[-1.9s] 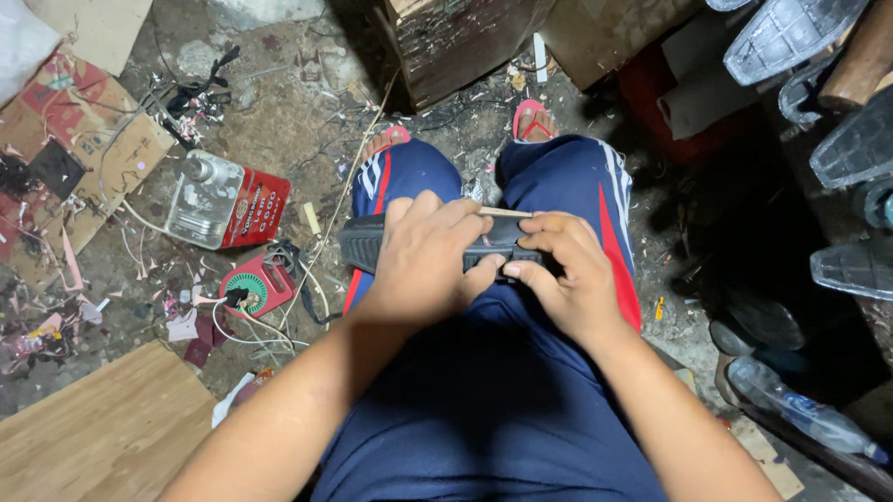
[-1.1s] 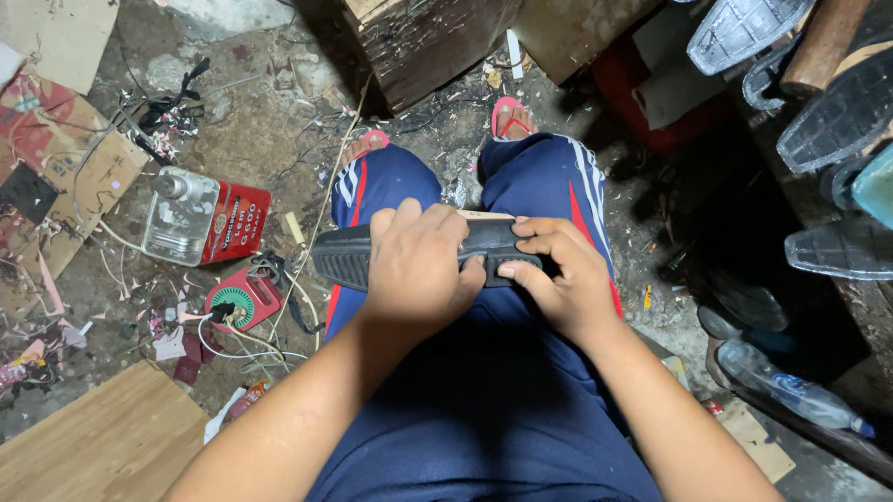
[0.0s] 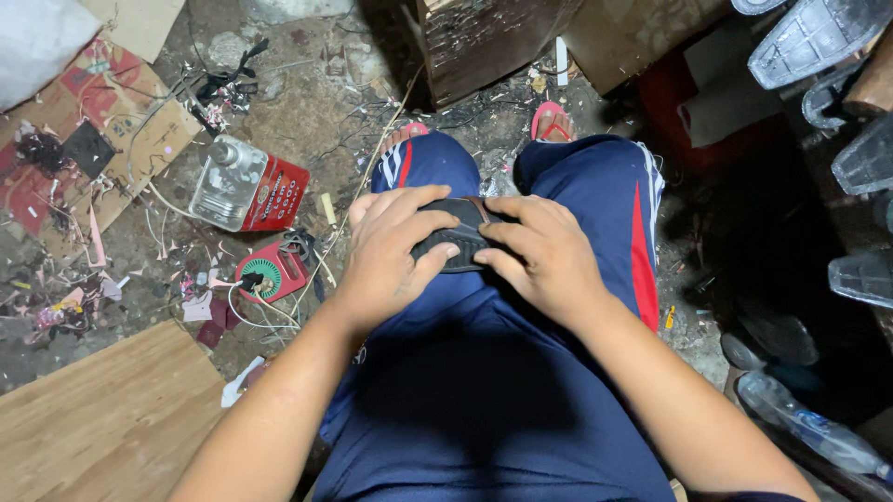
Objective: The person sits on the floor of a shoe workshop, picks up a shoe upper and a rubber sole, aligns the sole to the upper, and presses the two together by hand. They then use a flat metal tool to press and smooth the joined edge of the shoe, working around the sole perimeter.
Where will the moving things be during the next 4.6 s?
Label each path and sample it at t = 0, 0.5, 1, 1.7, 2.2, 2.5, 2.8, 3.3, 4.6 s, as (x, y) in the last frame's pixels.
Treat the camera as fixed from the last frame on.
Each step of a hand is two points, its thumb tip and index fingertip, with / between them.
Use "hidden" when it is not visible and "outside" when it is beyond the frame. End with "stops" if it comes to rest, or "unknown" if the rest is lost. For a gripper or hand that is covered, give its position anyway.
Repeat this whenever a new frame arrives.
left hand: (451, 255)/(450, 224) (456, 248)/(448, 230) (440, 241)/(440, 208) (447, 242)/(443, 217) (447, 239)/(440, 192) (442, 243)/(433, 198) (421, 251)/(414, 228) (421, 249)/(407, 229) (452, 270)/(441, 241)
right hand: (483, 258)/(488, 232) (471, 247)/(493, 221) (480, 239)/(510, 200) (462, 245)/(479, 220) (457, 259)/(464, 215) (446, 256)/(463, 216) (438, 256)/(445, 224) (431, 257)/(434, 221) (476, 269)/(511, 213)

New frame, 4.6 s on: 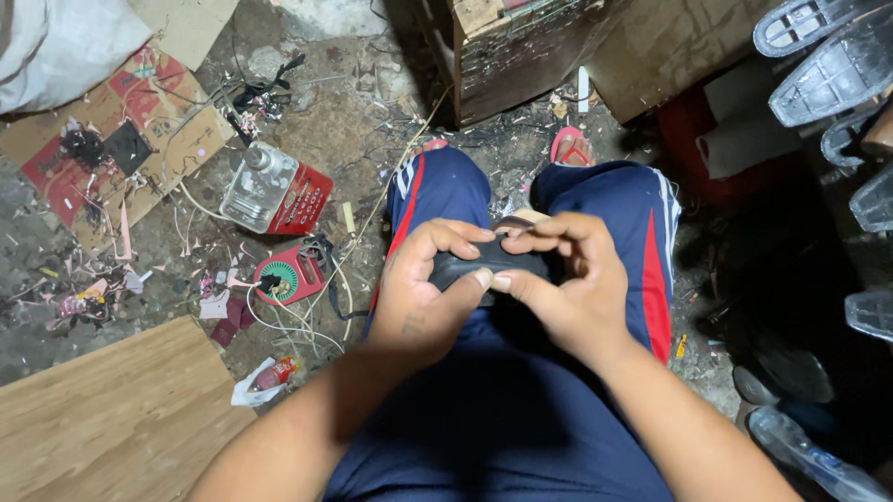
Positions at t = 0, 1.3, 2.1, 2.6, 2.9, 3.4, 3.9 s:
black loafer shoe with rubber sole: (500, 259) (559, 277) (608, 269) (555, 264) (560, 266) (536, 277) (556, 281)
left hand: (481, 281)/(472, 253) (580, 321)/(555, 236) (575, 321)/(612, 235) (545, 305)/(577, 242) (571, 302)/(583, 247) (585, 314)/(578, 263) (589, 320)/(580, 264)
right hand: (502, 282)/(540, 231) (578, 310)/(613, 239) (686, 281)/(702, 235) (589, 290)/(609, 246) (594, 283)/(605, 262) (589, 290)/(632, 254) (598, 307)/(615, 283)

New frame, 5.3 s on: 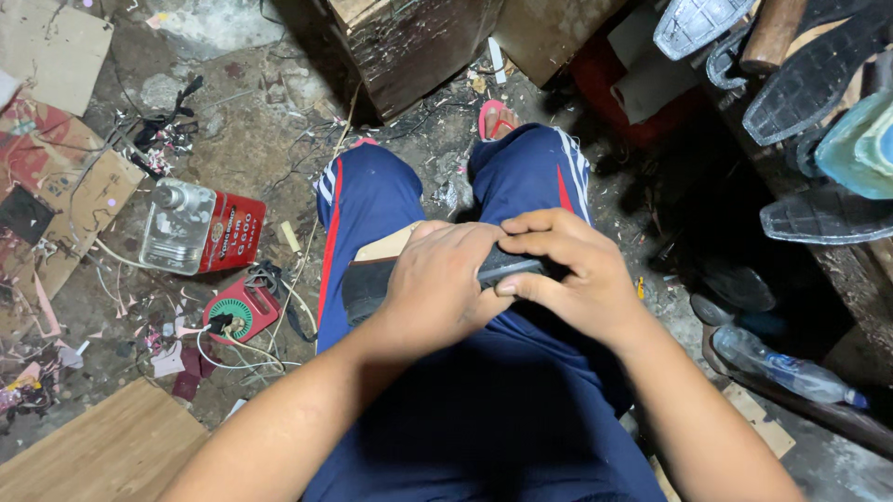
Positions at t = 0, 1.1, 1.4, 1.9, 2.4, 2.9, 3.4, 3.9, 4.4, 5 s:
black loafer shoe with rubber sole: (481, 268) (458, 256) (462, 254) (443, 257) (426, 256) (430, 260) (404, 263) (413, 259) (420, 227) (412, 217)
left hand: (519, 286)/(504, 240) (460, 277)/(451, 235) (455, 271)/(454, 223) (427, 284)/(426, 230) (426, 276)/(428, 236) (411, 284)/(395, 241) (406, 285)/(389, 253) (413, 283)/(388, 248) (388, 245)/(376, 221) (392, 225)/(374, 206)
right hand: (511, 288)/(513, 248) (486, 270)/(487, 240) (474, 269)/(484, 251) (475, 257)/(482, 228) (442, 270)/(447, 252) (446, 268)/(450, 231) (420, 278)/(419, 258) (423, 272)/(429, 237) (413, 258)/(404, 207) (414, 253)/(401, 196)

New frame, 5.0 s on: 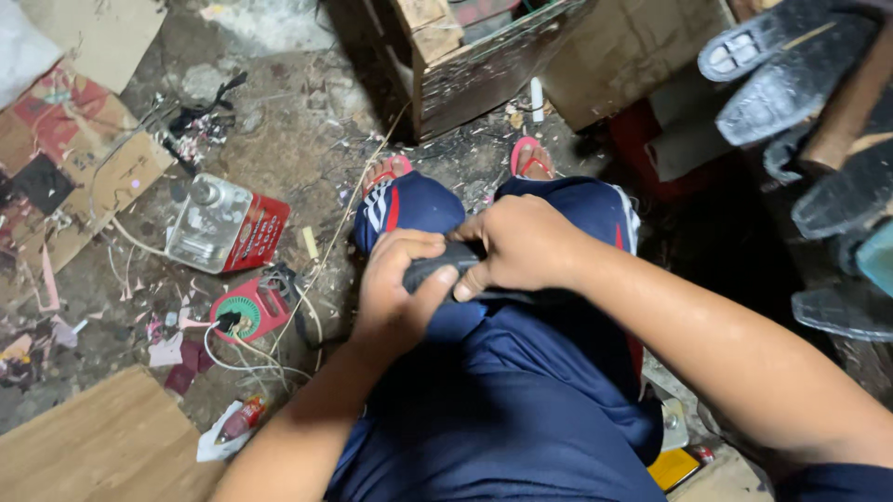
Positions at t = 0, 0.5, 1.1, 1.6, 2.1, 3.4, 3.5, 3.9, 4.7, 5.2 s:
black loafer shoe with rubber sole: (467, 265) (524, 235) (528, 237) (511, 237) (523, 240) (521, 242) (525, 243) (527, 246) (496, 317) (489, 314)
cobbler's hammer with wooden handle: (855, 95) (877, 81) outside (609, 265) (594, 262) (663, 287) (662, 276) (532, 288) (615, 304) (569, 272)
left hand: (448, 270)/(434, 251) (469, 203)/(464, 204) (466, 210)/(462, 211) (464, 209)/(456, 214) (469, 213)/(457, 214) (460, 222)/(449, 214) (469, 265)/(448, 218) (475, 291)/(458, 223) (431, 230)/(458, 247) (442, 230)/(460, 251)
right hand: (466, 301)/(456, 241) (771, 112)/(888, 58) (797, 147)/(870, 111) (567, 300)/(581, 282) (602, 327)/(616, 290) (631, 327)/(648, 312) (639, 337)/(650, 333) (519, 332)/(542, 292) (588, 308)/(586, 310) (534, 295)/(551, 310)

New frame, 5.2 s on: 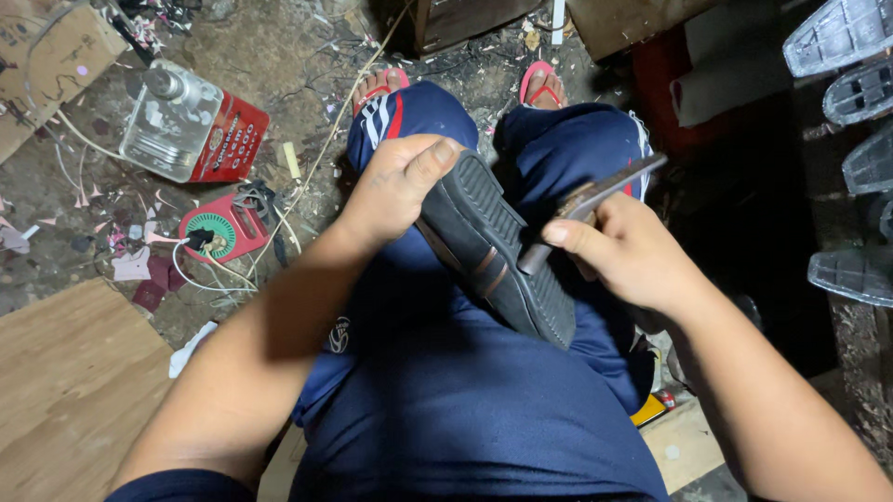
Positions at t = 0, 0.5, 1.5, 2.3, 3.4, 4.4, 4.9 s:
black loafer shoe with rubber sole: (491, 248) (497, 243) (501, 230) (495, 227) (507, 209) (448, 317) (444, 153)
cobbler's hammer with wooden handle: (593, 206) (614, 212) (602, 162) (577, 123) (751, 254) (624, 318) (561, 231)
left hand: (448, 146)/(465, 175) (458, 126)/(475, 168) (470, 109)/(459, 163) (460, 110)/(472, 152) (550, 282)/(515, 144) (409, 281)/(375, 194) (428, 181)/(418, 144)
right hand: (545, 231)/(559, 249) (573, 214)/(580, 231) (557, 168)/(568, 186) (523, 167)/(550, 156) (647, 280)/(644, 196) (560, 335)/(560, 312) (507, 242)/(510, 240)

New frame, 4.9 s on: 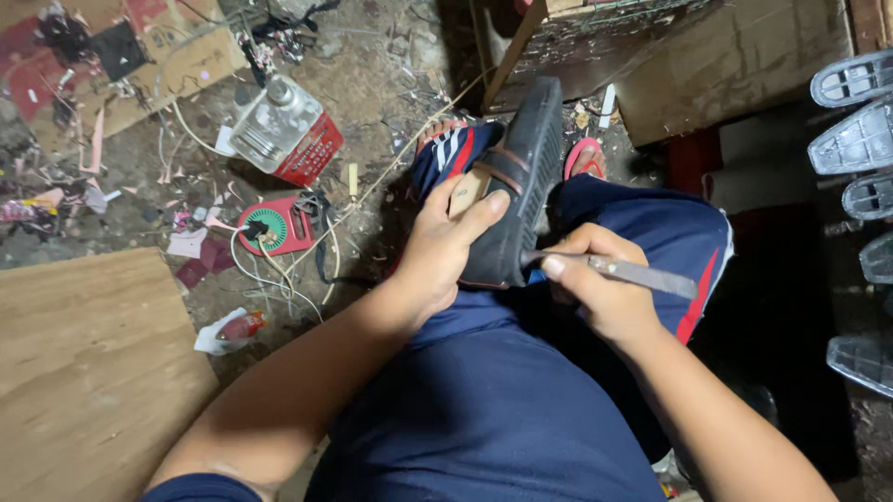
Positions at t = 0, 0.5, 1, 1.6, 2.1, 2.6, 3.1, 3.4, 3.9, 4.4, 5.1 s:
black loafer shoe with rubber sole: (513, 184) (509, 147) (515, 158) (517, 155) (521, 159) (505, 238) (515, 243) (513, 232) (521, 239) (512, 239) (524, 250)
cobbler's hammer with wooden handle: (603, 268) (591, 272) (611, 245) (606, 215) (608, 240) (632, 317) (594, 235) (601, 256) (625, 247) (616, 212) (620, 292)
left hand: (499, 202)/(491, 175) (502, 200)/(460, 148) (510, 199)/(467, 147) (509, 214)/(457, 149) (518, 215)/(477, 161) (460, 120)/(519, 155) (505, 132)/(528, 163) (518, 117)/(533, 159) (538, 127)/(542, 167) (534, 131)/(545, 172) (557, 148)/(553, 172)
right hand: (553, 268)/(555, 269) (538, 268)/(553, 277) (550, 246)/(562, 249) (545, 208)/(560, 224) (560, 225)/(565, 193) (563, 312)/(578, 246) (550, 255)/(560, 253) (545, 260)/(574, 261) (565, 253)/(581, 252) (570, 219)/(602, 219) (565, 279)/(594, 286)

